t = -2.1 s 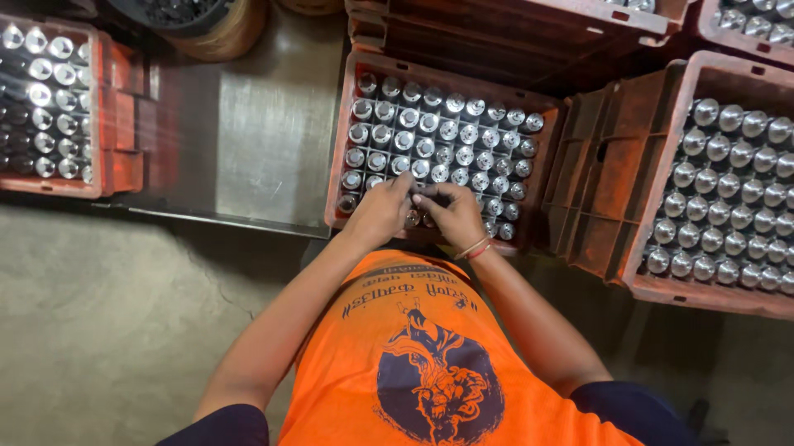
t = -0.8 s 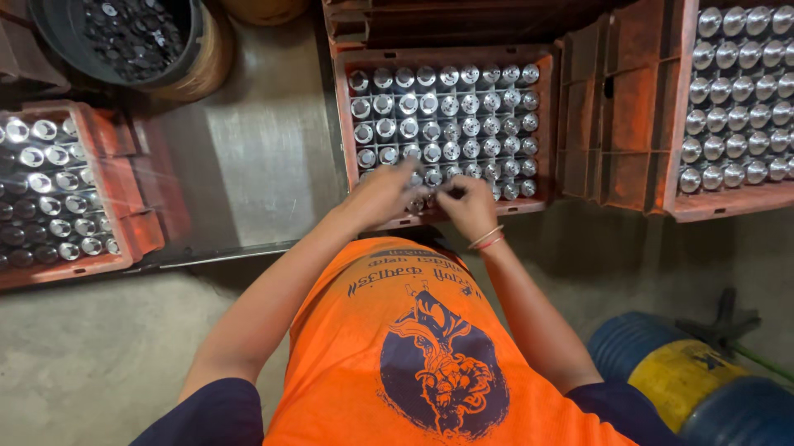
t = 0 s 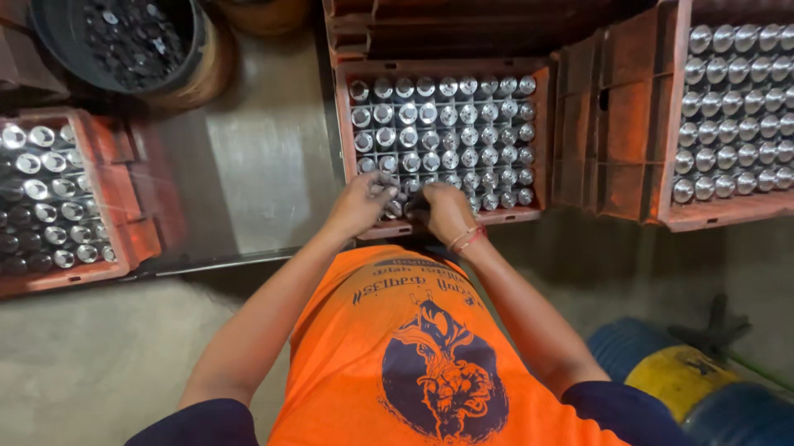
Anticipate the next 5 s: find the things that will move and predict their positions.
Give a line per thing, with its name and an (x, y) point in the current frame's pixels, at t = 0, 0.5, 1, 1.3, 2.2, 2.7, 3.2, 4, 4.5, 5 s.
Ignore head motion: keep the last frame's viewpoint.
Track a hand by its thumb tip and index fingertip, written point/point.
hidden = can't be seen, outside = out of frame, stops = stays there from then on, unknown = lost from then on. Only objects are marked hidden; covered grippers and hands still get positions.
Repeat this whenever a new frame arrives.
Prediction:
handful of small dark metal discs: (386, 193) (414, 190) (386, 189) (400, 192) (392, 187) (424, 192) (428, 182) (408, 169) (425, 177) (413, 173)
left hand: (395, 190)/(395, 186) (426, 183)/(420, 186) (392, 188)/(399, 183) (413, 193)/(412, 187) (400, 190)/(404, 177) (429, 184)/(427, 183) (432, 178)/(430, 155) (416, 169)/(413, 159) (429, 164)/(434, 149) (410, 156)/(415, 159)
right hand: (415, 209)/(421, 201) (441, 193)/(441, 190) (429, 214)/(434, 210) (426, 206)/(434, 198) (449, 210)/(446, 207) (443, 193)/(446, 176) (446, 189)/(454, 175) (441, 177)/(444, 168) (432, 192)/(435, 182) (440, 172)/(444, 163)

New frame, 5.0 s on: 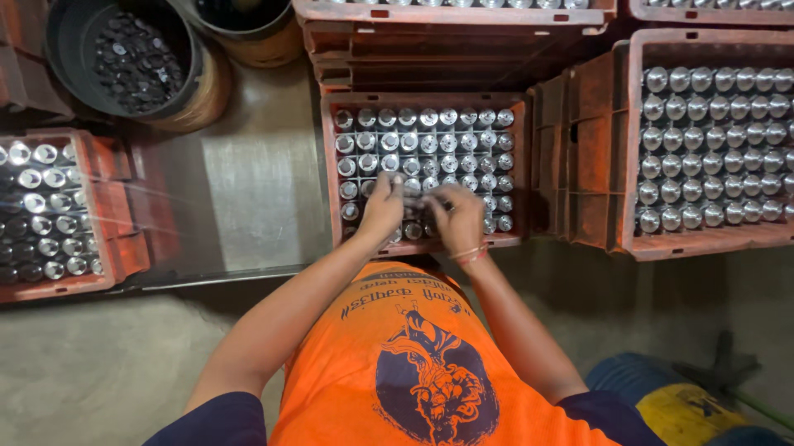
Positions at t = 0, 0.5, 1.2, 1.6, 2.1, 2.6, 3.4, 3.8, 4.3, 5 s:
handful of small dark metal discs: (402, 198) (384, 195) (403, 185) hidden hidden hidden hidden hidden hidden hidden
handful of small dark metal discs: hidden hidden hidden hidden hidden hidden (199, 101) (384, 225) (373, 219) (387, 190)
left hand: (399, 181)/(405, 184) (387, 191)/(395, 181) (410, 188)/(403, 159) (328, 159)/(321, 143) (206, 80)/(190, 59) (187, 51)/(179, 38) (195, 62)/(204, 74) (399, 198)/(402, 218) (376, 197)/(383, 205) (400, 186)/(402, 185)
right hand: (425, 198)/(429, 189) (443, 207)/(435, 190) (440, 178)/(443, 171) (436, 185)/(437, 174) (439, 190)/(442, 175) (427, 201)/(445, 181) (438, 211)/(450, 193) (397, 218)/(405, 208) (425, 149)/(426, 145) (416, 176)/(416, 178)

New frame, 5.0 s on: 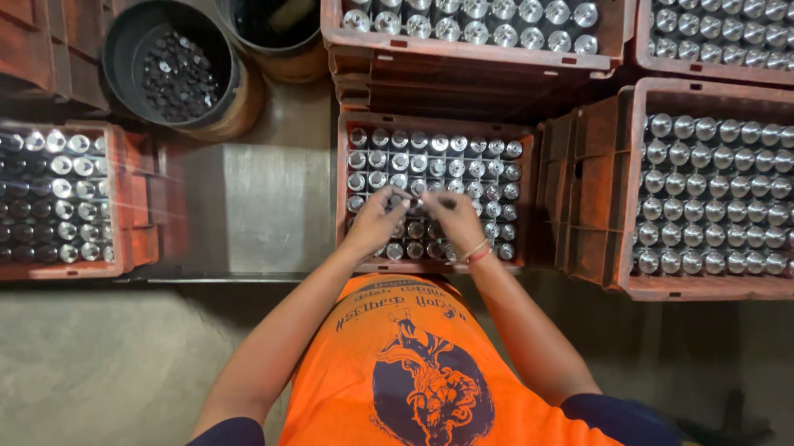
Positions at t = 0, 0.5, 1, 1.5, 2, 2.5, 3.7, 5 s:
handful of small dark metal discs: (395, 208) (380, 222) (392, 217) (399, 208) (403, 215) (393, 204) (404, 209) (400, 231)
left hand: (408, 205)/(409, 204) (381, 197)/(389, 206) (399, 201)/(408, 208) (410, 193)/(414, 204) (409, 198)/(418, 203) (404, 199)/(410, 198) (414, 202)/(418, 198) (416, 225)/(418, 235)
right hand: (424, 198)/(423, 199) (452, 141)/(452, 139) (445, 161)/(439, 145) (417, 202)/(417, 184) (453, 154)/(458, 153) (464, 158)/(461, 153) (451, 192)/(453, 177) (460, 207)/(454, 195)

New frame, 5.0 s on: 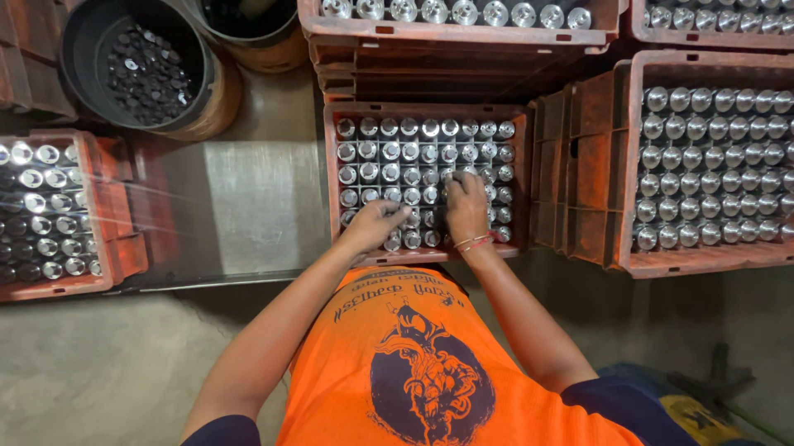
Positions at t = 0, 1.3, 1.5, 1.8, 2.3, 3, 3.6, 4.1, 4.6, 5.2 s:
handful of small dark metal discs: (395, 219) (407, 211) (411, 213) (424, 226) (394, 215) (416, 240) (415, 243) (382, 239) (406, 243) (404, 258)
left hand: (410, 212)/(413, 222) (419, 208)/(418, 208) (422, 211)/(424, 205) (437, 222)/(432, 214) (406, 206)/(410, 207) (430, 225)/(430, 229) (427, 229)/(433, 237) (391, 223)/(395, 225) (416, 230)/(422, 241) (433, 246)/(449, 222)
right hand: (453, 190)/(446, 179) (448, 216)/(444, 201) (454, 216)/(448, 199) (445, 230)/(447, 220) (445, 238)/(441, 216) (431, 239)/(437, 219) (443, 242)/(447, 233) (462, 241)/(459, 235) (450, 239)/(454, 228) (426, 260)/(430, 246)

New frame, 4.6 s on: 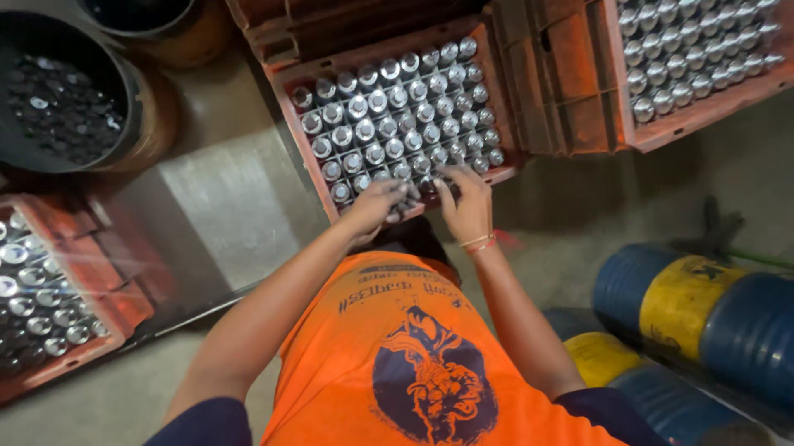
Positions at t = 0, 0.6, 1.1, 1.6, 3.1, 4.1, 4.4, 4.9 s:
handful of small dark metal discs: (399, 201) (404, 215) hidden hidden (383, 223) (412, 176) (400, 168) (386, 171)
left hand: (406, 185)/(415, 194) (429, 193)/(437, 165) (401, 188)/(397, 188) (405, 177)/(404, 180) (389, 216)/(396, 212) (424, 180)/(419, 152) (413, 171)/(407, 153) (396, 167)/(392, 148)
right hand: (443, 181)/(444, 170) (427, 210)/(426, 195) (476, 164)/(484, 153) (461, 174)/(455, 166) (459, 147)/(464, 142) (433, 187)/(431, 169) (435, 142)/(443, 133) (447, 161)/(435, 137)

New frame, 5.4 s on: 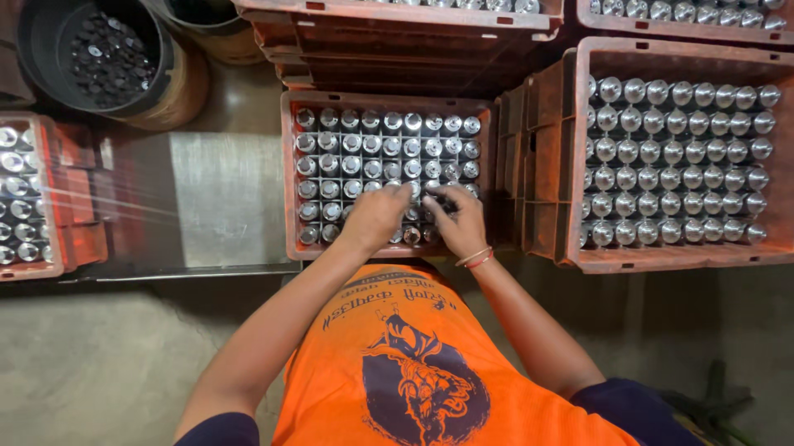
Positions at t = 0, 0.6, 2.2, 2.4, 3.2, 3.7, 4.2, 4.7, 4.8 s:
handful of small dark metal discs: hidden hidden hidden hidden (212, 76) (370, 221) (359, 234) (358, 244) (356, 240)
left hand: (405, 202)/(407, 195) (363, 193)/(351, 169) (166, 30)/(170, 35) (159, 30)/(167, 40) (205, 36)/(217, 46) (382, 206)/(398, 179) (367, 212)/(385, 211) (368, 239)/(372, 243) (370, 232)/(370, 241)
right hand: (428, 205)/(431, 196) (441, 176)/(440, 171) unknown

